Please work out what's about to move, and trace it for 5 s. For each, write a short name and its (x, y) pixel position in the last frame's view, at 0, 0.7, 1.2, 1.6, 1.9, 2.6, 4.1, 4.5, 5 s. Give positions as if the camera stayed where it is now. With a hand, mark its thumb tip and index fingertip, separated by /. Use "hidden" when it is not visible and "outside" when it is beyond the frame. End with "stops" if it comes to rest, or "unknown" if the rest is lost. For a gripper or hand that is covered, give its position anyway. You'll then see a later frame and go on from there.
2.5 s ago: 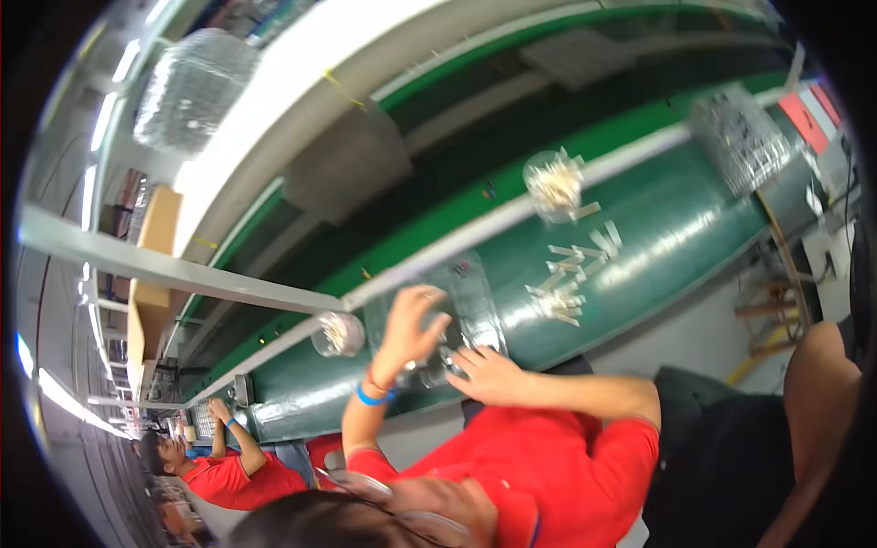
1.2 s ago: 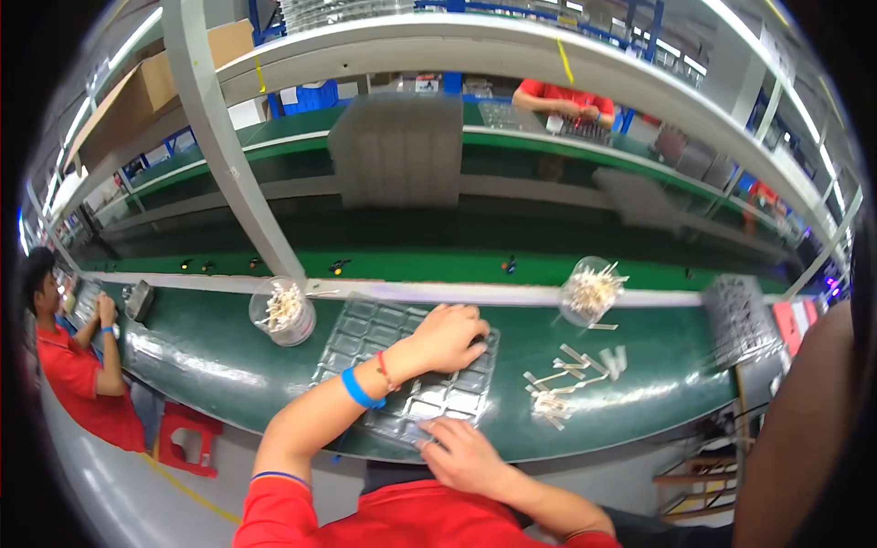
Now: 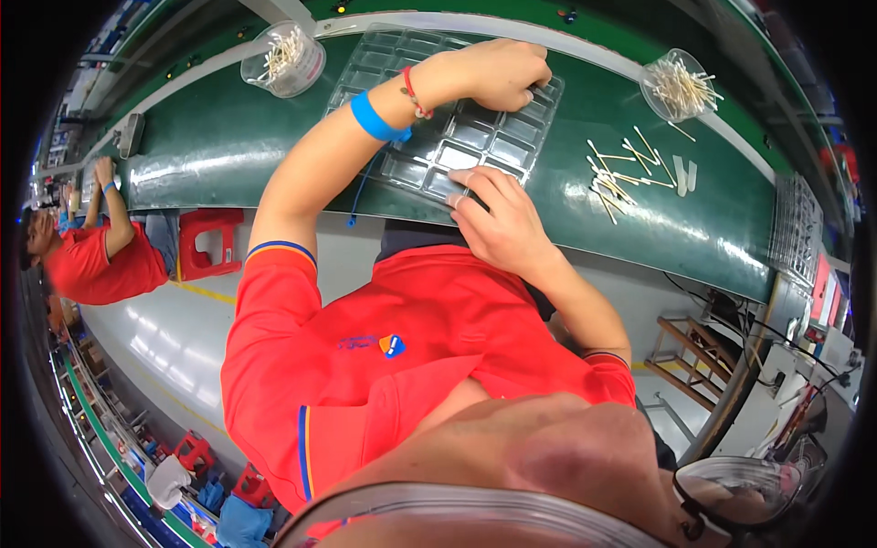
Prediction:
small dark earbud: hidden hidden hidden (516, 106) (507, 110) (517, 115) (528, 143) (539, 157) (543, 157)
cotton swab: hidden hidden hidden hidden hidden hidden (665, 164) (659, 155) (576, 160)
left hand: (531, 92)/(539, 83) (540, 110)/(535, 101) (537, 105)/(532, 92) (537, 126)/(529, 119) (527, 133)/(530, 119) (524, 121)/(535, 116) (526, 150)/(543, 139) (533, 159)/(546, 153) (535, 155)/(551, 150)
right hand: (462, 215)/(460, 205) (465, 225)/(464, 216) (469, 226)/(467, 215) (539, 209)/(544, 205) (669, 174)/(673, 169) (668, 176)/(670, 166) (673, 168)/(672, 165) (668, 164)/(664, 159) (574, 161)/(578, 154)

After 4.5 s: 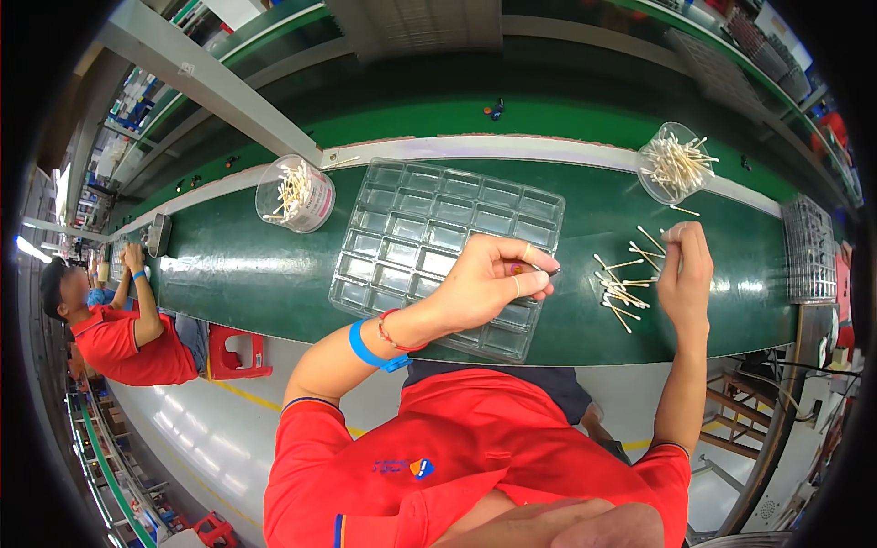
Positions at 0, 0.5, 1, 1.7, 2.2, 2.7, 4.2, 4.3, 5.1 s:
small dark earbud: (544, 271) (547, 273) (547, 268) (547, 262) (542, 268) (542, 262) (538, 253) stops
cotton swab: (667, 236) (580, 273) (571, 271) (567, 272) (566, 275) (574, 274) (554, 253) stops
left hand: (538, 275)/(551, 265) (539, 273)/(555, 264) (539, 273)/(554, 264) (542, 265)/(555, 257) (532, 275)/(545, 263) (536, 271)/(546, 260) (523, 263)/(535, 249) stops
right hand: (678, 242)/(672, 238) (579, 272)/(581, 268) (568, 270)/(566, 264) (570, 272)/(570, 269) (572, 275)/(569, 273) (577, 273)/(575, 271) (558, 260)/(550, 246) (559, 261)/(551, 246) (548, 256)/(544, 247)

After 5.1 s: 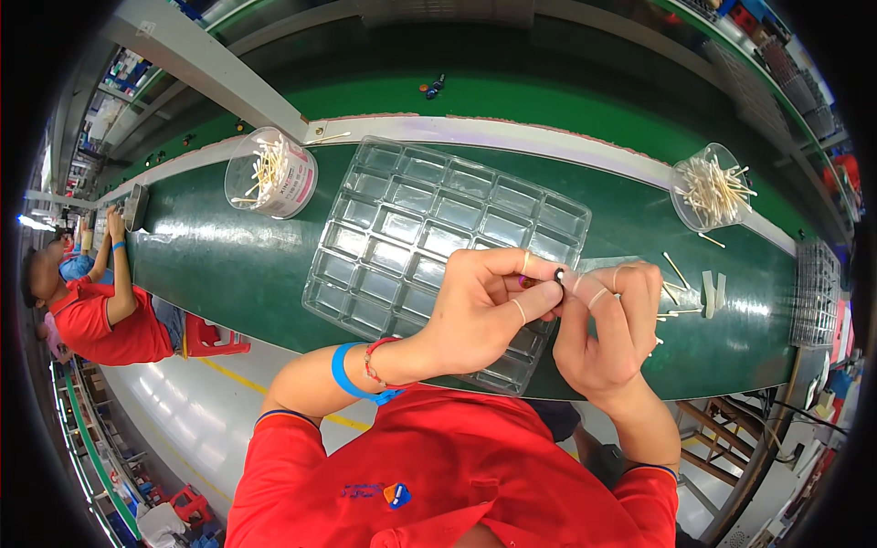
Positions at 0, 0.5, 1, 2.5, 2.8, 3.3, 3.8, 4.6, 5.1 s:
small dark earbud: (555, 278) (556, 278) (552, 281) hidden hidden hidden hidden (364, 72) (364, 72)
small dark earbud: (433, 88) (433, 88) (433, 88) (433, 88) hidden hidden hidden (560, 283) (569, 271)
cotton swab: (574, 284) (575, 282) (571, 286) (589, 299) (590, 298) (581, 297) (578, 288) (599, 285) (643, 263)
left hand: (539, 288)/(555, 276) (540, 289)/(551, 276) (538, 289)/(551, 278) (377, 49)/(376, 42) (384, 71)/(385, 63) (391, 80)/(381, 79) (383, 84)/(377, 81) (517, 274)/(517, 266) (545, 272)/(558, 262)
right hand: (573, 286)/(574, 279) (578, 287)/(579, 276) (579, 286)/(571, 276) (590, 294)/(594, 297) (593, 294)/(596, 294) (586, 296)/(587, 295) (582, 285)/(586, 291) (604, 282)/(609, 285) (640, 263)/(649, 264)

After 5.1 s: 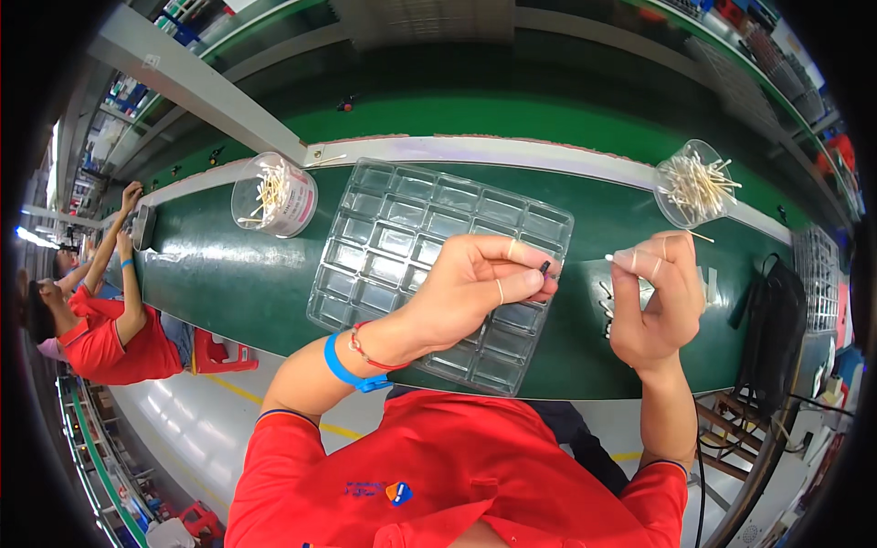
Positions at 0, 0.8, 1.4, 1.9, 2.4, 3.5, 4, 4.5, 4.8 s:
small dark earbud: (543, 270) (544, 275) (542, 276) (540, 275) (544, 280) (430, 113) stops
cotton swab: (619, 259) (563, 281) (557, 281) (555, 284) (566, 287) (593, 270) (581, 272) (580, 271) hidden
left hand: (529, 275)/(542, 266) (527, 291)/(537, 277) (529, 296)/(532, 289) (528, 293)/(532, 290) (530, 292)/(539, 284) (303, 65)/(309, 25) (171, 273)/(163, 239) (179, 284)/(171, 249) (180, 282)/(171, 246)
right hand: (618, 260)/(625, 259) (565, 290)/(564, 273) (564, 284)/(557, 268) (561, 289)/(555, 273) (576, 285)/(568, 279) (590, 273)/(594, 276) (585, 270)/(586, 272) (585, 272)/(585, 271) (713, 329)/(730, 305)

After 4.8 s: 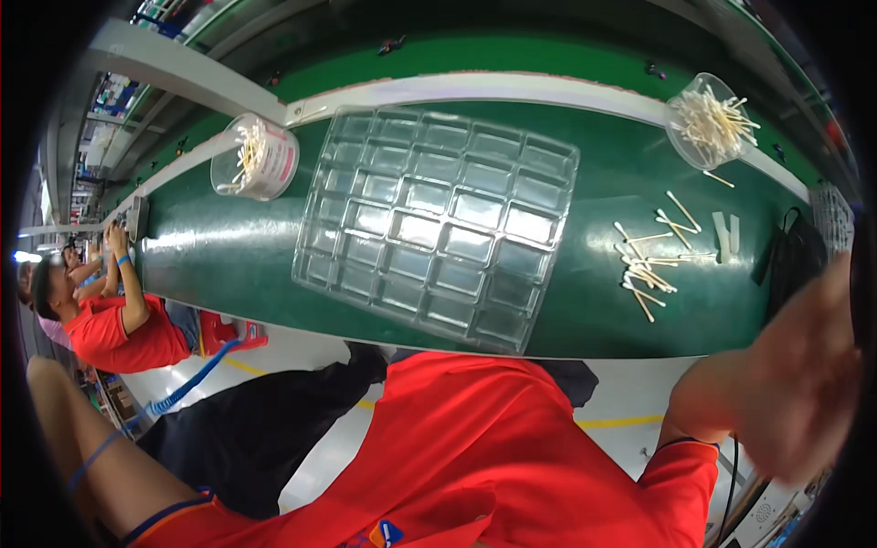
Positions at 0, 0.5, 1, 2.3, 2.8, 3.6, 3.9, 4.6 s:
empty clear plastic tray: (436, 226) (436, 226) (436, 226) (428, 219) outside outside outside outside
left hand: (154, 255)/(145, 221) (175, 242)/(165, 209) (185, 255)/(175, 221) (396, 323)/(437, 305) (415, 37)/outside outside outside outside

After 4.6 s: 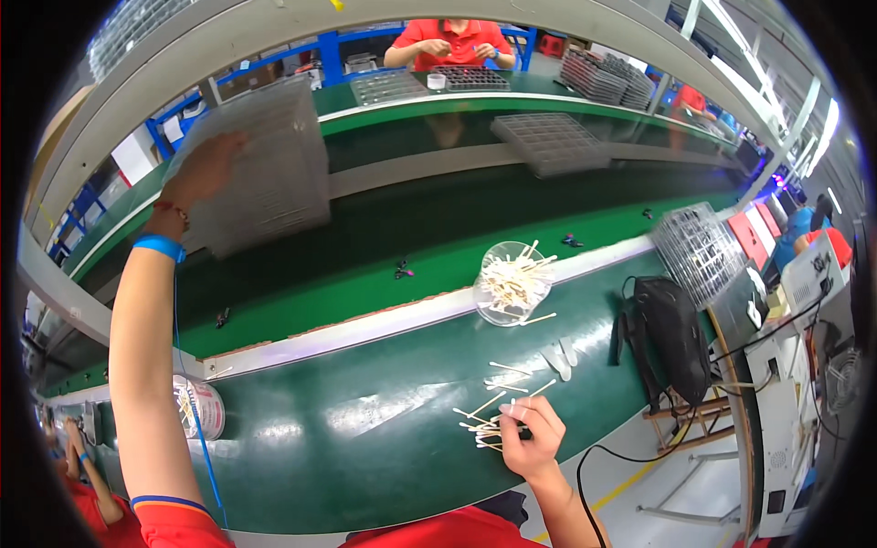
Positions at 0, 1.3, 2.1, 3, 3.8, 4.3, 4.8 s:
clear plastic tray of earbuds: (700, 252) (700, 252) (700, 252) (699, 250) (702, 246) (704, 203) (566, 241)
left hand: (224, 161)/(242, 140) (235, 171)/(254, 133) (398, 499)/(409, 458) (407, 492)/(413, 453) unknown
right hand: (509, 413)/(509, 409) (512, 410)/(512, 405) (790, 348)/(789, 337) (723, 283)/(723, 292) (738, 268)/(740, 283) (741, 242)/(739, 261) (675, 278)/(664, 271)

